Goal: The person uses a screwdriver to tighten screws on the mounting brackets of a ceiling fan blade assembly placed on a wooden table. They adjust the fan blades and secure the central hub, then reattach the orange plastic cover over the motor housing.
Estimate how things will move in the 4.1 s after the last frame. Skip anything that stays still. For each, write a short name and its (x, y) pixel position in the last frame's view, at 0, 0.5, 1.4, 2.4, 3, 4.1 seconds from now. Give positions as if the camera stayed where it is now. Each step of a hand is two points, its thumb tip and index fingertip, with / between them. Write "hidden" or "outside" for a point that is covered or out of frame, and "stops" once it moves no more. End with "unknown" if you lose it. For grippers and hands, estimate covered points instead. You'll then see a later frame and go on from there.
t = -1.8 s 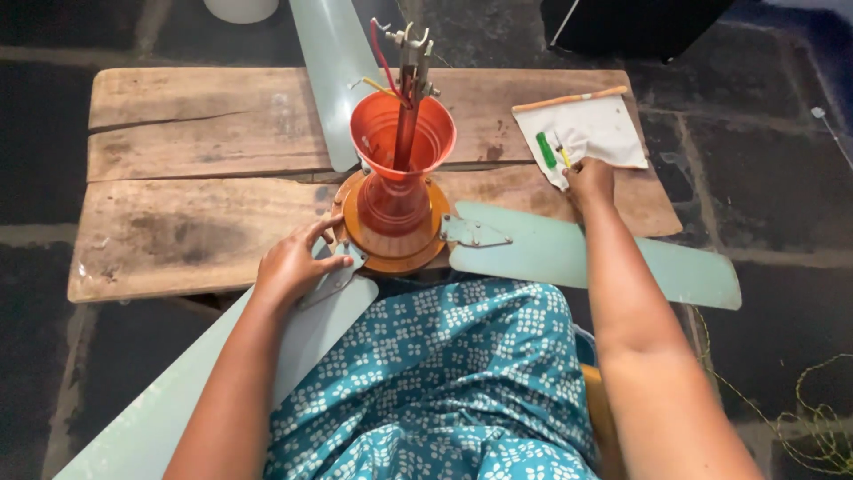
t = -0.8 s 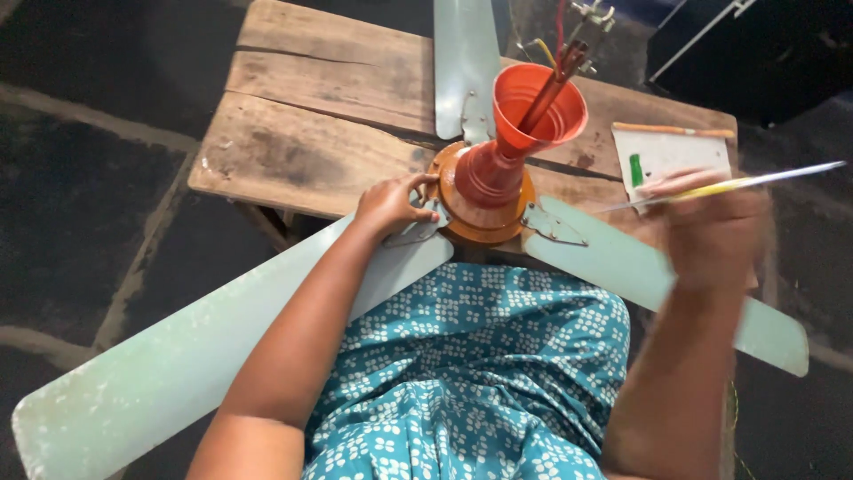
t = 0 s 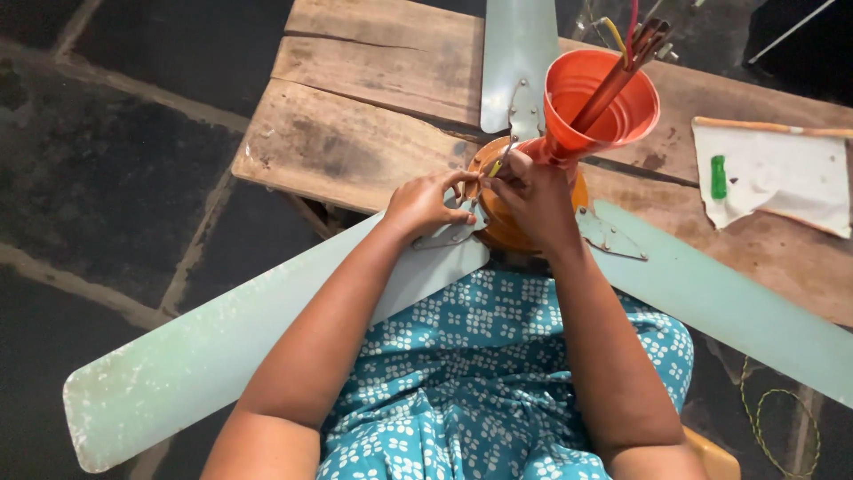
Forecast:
left hand: (473, 225)/(472, 176) (473, 225)/(475, 174) (488, 180)/(478, 171) (487, 182)/(491, 184) (487, 182)/(483, 164) (487, 176)/(482, 168)

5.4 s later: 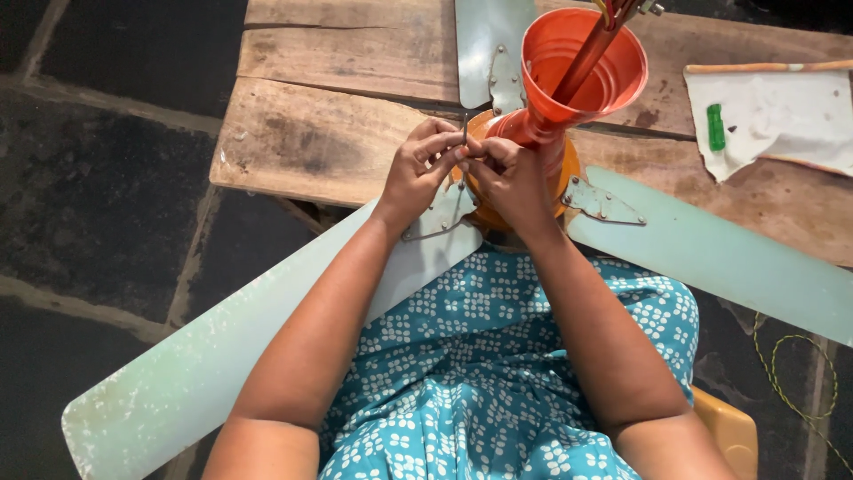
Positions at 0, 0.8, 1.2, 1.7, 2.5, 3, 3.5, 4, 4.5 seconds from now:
yellow screwdriver: (464, 152) (462, 157) (463, 156) (463, 156) (463, 155) (462, 150) (418, 124) (422, 132) (430, 130)
small dark screw: (732, 128) (732, 128) (732, 128) (732, 128) (732, 128) (732, 128) (732, 128) (732, 109) (732, 90)
left hand: (467, 153)/(474, 145) (473, 157)/(464, 151) (472, 156)/(459, 150) (474, 158)/(453, 157) (472, 157)/(457, 157) (467, 152)/(454, 150) (414, 111)/(409, 112) (420, 112)/(417, 113) (429, 108)/(424, 110)
right hand: (462, 162)/(464, 159) (461, 159)/(463, 154) (462, 160)/(460, 153) (470, 165)/(465, 158) (465, 164)/(464, 158) (461, 161)/(462, 154) (756, 90)/(753, 86) (732, 103)/(738, 98) (736, 97)/(742, 87)

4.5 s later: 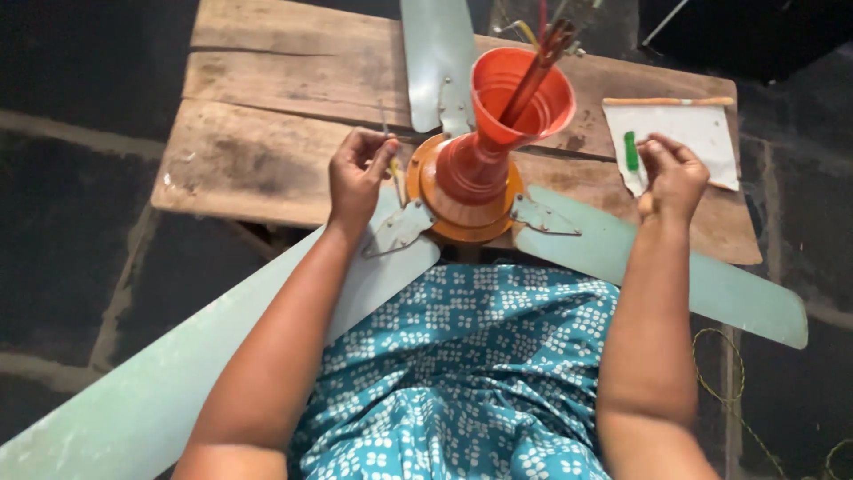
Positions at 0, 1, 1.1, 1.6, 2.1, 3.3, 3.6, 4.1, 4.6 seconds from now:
yellow screwdriver: (393, 163) (360, 147) (350, 145) (407, 201) (405, 202) (391, 196) (400, 190) (431, 182) (448, 193)
small dark screw: (640, 143) (418, 229) (426, 231) hidden hidden hidden hidden hidden hidden
left hand: (393, 144)/(389, 145) (374, 136)/(382, 136) (366, 153)/(364, 150) (412, 209)/(408, 199) (410, 208)/(407, 202) (401, 195)/(402, 185) (403, 192)/(406, 181) (438, 185)/(429, 179) (452, 195)/(449, 185)
right hand: (647, 148)/(651, 140) (444, 216)/(443, 208) (445, 216)/(445, 207) (443, 223)/(440, 214) (433, 223)/(432, 217) (428, 229)/(434, 217) (432, 230)/(444, 221) (451, 216)/(449, 204) (445, 212)/(443, 200)

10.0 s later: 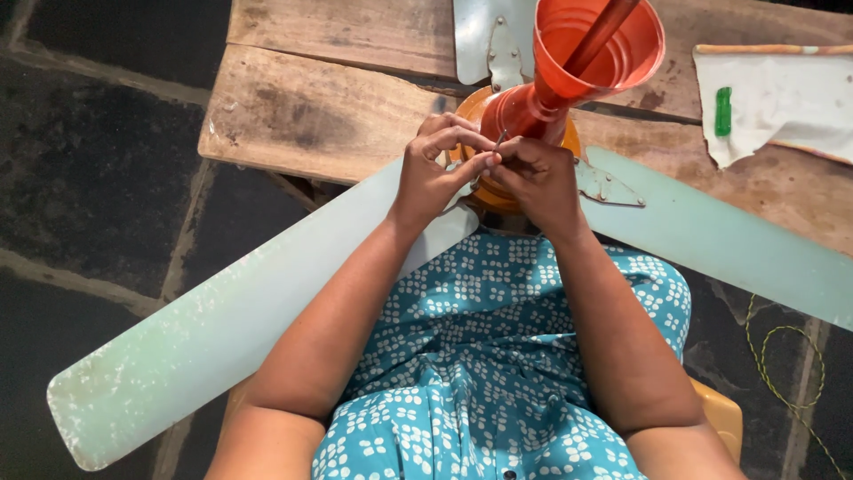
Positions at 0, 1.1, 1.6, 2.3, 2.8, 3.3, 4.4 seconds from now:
yellow screwdriver: (492, 157) (493, 157) (487, 149) (641, 128) outside outside outside
three-blade ceiling fan: (517, 148) (517, 148) (517, 148) (517, 148) (527, 140) (537, 148) (508, 127)
orange plastic motor cover: (525, 116) (525, 116) (525, 116) (525, 116) (533, 105) (539, 114) (515, 89)
left hand: (495, 161)/(490, 150) (495, 161)/(488, 153) (491, 152)/(483, 147) (492, 143)/(489, 123) (468, 259)/(455, 189) (403, 282)/(399, 239) (430, 231)/(436, 201)
right hand: (487, 166)/(489, 160) (486, 166)/(493, 166) (480, 158)/(482, 159) (626, 135)/(619, 135) (837, 250)/outside outside outside

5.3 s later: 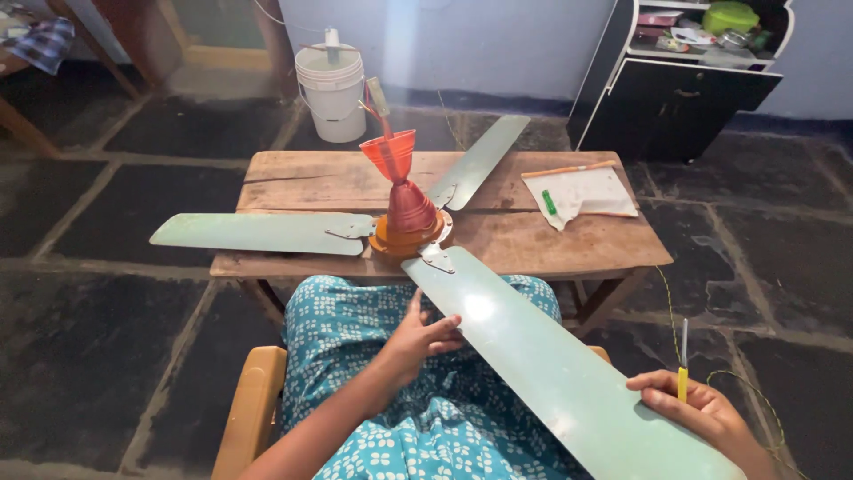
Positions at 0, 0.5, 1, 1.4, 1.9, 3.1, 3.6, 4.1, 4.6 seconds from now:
yellow screwdriver: (682, 379) (660, 396) (693, 370) (657, 391) (640, 398) (481, 273) hidden hidden hidden
three-blade ceiling fan: (411, 228) (411, 229) (405, 232) (405, 230) (405, 229) (392, 234) stops
orange plastic motor cover: (411, 208) (411, 209) (405, 213) (406, 210) (405, 208) (398, 218) (396, 220) stops
left hand: (454, 317)/(422, 285) (448, 319)/(431, 281) (464, 325)/(431, 286) (458, 312)/(442, 287) (440, 314)/(435, 295) (128, 272)/(92, 290) (314, 268)/(311, 269) (325, 250)/(298, 223) (250, 268)/(219, 257)
right hand: (647, 392)/(631, 393) (628, 407)/(614, 407) (663, 389)/(654, 361) (631, 411)/(620, 398) (616, 421)/(600, 386) (464, 289)/(477, 276) (380, 195)/(404, 178) (386, 195)/(400, 185) (382, 199)/(395, 189)

